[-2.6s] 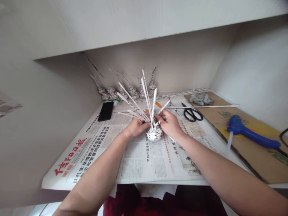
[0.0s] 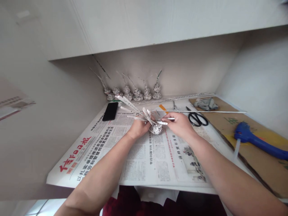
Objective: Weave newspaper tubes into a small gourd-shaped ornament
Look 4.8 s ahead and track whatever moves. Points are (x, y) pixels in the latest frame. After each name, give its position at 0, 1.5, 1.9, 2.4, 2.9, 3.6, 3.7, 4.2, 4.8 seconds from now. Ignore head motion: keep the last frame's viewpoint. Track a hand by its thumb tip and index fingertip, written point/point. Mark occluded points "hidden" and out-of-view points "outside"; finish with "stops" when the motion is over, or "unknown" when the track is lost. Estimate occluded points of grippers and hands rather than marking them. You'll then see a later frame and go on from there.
woven newspaper gourd with spokes: (156, 128) (156, 127) (156, 129) (157, 130) (158, 130) (158, 133) (158, 133) stops
left hand: (151, 121)/(154, 122) (153, 121)/(156, 117) (153, 121)/(156, 118) (153, 122)/(156, 120) (157, 123)/(157, 121) (159, 125)/(159, 125) (159, 126)/(159, 126) (160, 126)/(157, 122) (160, 126)/(158, 118)
right hand: (162, 119)/(163, 120) (164, 121)/(158, 121) (161, 122)/(158, 123) (161, 122)/(159, 122) (160, 120)/(160, 121) (157, 122)/(160, 122) stops

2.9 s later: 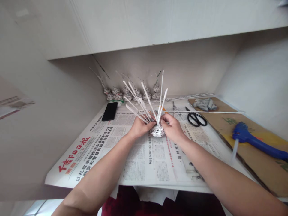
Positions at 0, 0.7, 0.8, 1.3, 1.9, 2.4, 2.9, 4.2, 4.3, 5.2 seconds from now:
left hand: (156, 123)/(157, 121) (158, 125)/(158, 125) (158, 126)/(158, 126) (159, 126)/(157, 122) (159, 126)/(158, 118) (158, 124)/(154, 121) (160, 128)/(153, 125) (159, 125)/(154, 122) stops
right hand: (160, 120)/(160, 121) (157, 122)/(159, 122) (156, 122)/(159, 123) (158, 123)/(158, 122) (156, 123)/(161, 121) (156, 122)/(162, 125) (158, 121)/(162, 122) (161, 124)/(165, 125) (162, 125)/(165, 126) (160, 124)/(162, 124)

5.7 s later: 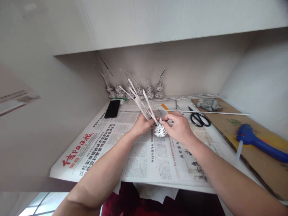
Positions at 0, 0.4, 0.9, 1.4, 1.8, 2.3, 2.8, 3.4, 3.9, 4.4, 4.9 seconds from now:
left hand: (161, 119)/(157, 120) (160, 119)/(157, 121) (158, 118)/(159, 115) (159, 115)/(159, 118) (158, 116)/(159, 120) (160, 122)/(160, 119) (160, 124)/(159, 121) (160, 124)/(161, 121) stops
right hand: (162, 122)/(163, 124) (160, 123)/(161, 125) (159, 123)/(159, 123) (159, 124)/(158, 126) (161, 119)/(162, 119) (162, 117)/(164, 120) (161, 118)/(163, 120) (161, 119)/(162, 121) (160, 120)/(162, 121) (159, 123)/(160, 119) (162, 126)/(159, 119)

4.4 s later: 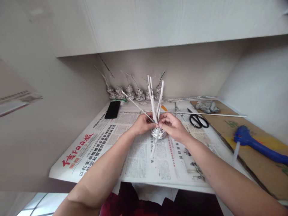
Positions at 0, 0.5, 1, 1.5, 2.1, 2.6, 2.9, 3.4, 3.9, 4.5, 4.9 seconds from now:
woven newspaper gourd with spokes: (158, 132) (158, 132) (158, 129) (154, 127) (155, 126) (155, 127) (155, 127) (156, 128) (147, 115) (147, 115) (148, 117)
left hand: (161, 128)/(159, 120) (160, 127)/(158, 121) (159, 123)/(156, 121) (155, 118)/(153, 117) (156, 117)/(153, 116) (156, 117)/(153, 117) (157, 117)/(154, 116) (157, 119)/(155, 117) (144, 109)/(140, 108) (142, 109)/(140, 108) (144, 110)/(142, 110)
right hand: (158, 124)/(159, 120) (161, 127)/(159, 120) (163, 120)/(162, 118) (161, 124)/(157, 121) (159, 123)/(158, 120) (158, 124)/(156, 122) (159, 123)/(157, 120) (158, 124)/(157, 122) (159, 124)/(159, 126) (158, 126)/(162, 128) (184, 117)/(189, 121)

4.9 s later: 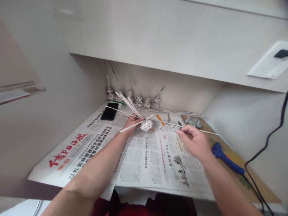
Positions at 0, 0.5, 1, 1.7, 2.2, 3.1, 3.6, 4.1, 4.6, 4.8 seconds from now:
woven newspaper gourd with spokes: (146, 125) (149, 128) (153, 134) (153, 135) (154, 136) (153, 137) (152, 131) (142, 118) (135, 114) (137, 115)
blue hot glue gun: (223, 157) (223, 157) (208, 153) (173, 146) (169, 146) (173, 141) (208, 142) (223, 150) (218, 150) (218, 150)
left hand: (145, 118)/(142, 117) (149, 122)/(146, 120) (154, 126)/(152, 125) (156, 127)/(153, 126) (156, 128)/(154, 126) (156, 129)/(154, 128) (153, 124)/(150, 122) (137, 112)/(134, 112) (130, 110)/(127, 110) (132, 110)/(130, 110)
right hand: (179, 130)/(182, 134) (228, 165)/(229, 156) unknown

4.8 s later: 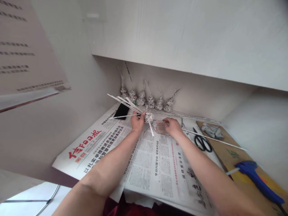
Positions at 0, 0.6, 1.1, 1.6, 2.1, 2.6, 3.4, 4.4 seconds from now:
woven newspaper gourd with spokes: (149, 118) (150, 118) (150, 118) (151, 119) (152, 121) (152, 121) (154, 120) (160, 124)
long rolled newspaper tube: (202, 136) (198, 135) (197, 133) (198, 134) (195, 134) (196, 137) (202, 141) (205, 124)
left hand: (144, 112)/(142, 112) (146, 113)/(144, 112) (147, 113)/(144, 112) (147, 114)/(146, 112) (148, 115)/(147, 113) (149, 116)/(148, 114) (150, 117)/(150, 116) (157, 118)/(156, 119)
right hand: (164, 123)/(163, 121) (165, 116)/(162, 115) (165, 118)/(162, 117) (162, 119)/(160, 119) (159, 119)/(157, 120) (158, 120)/(157, 117) (158, 119)/(158, 116) (167, 127)/(167, 122)

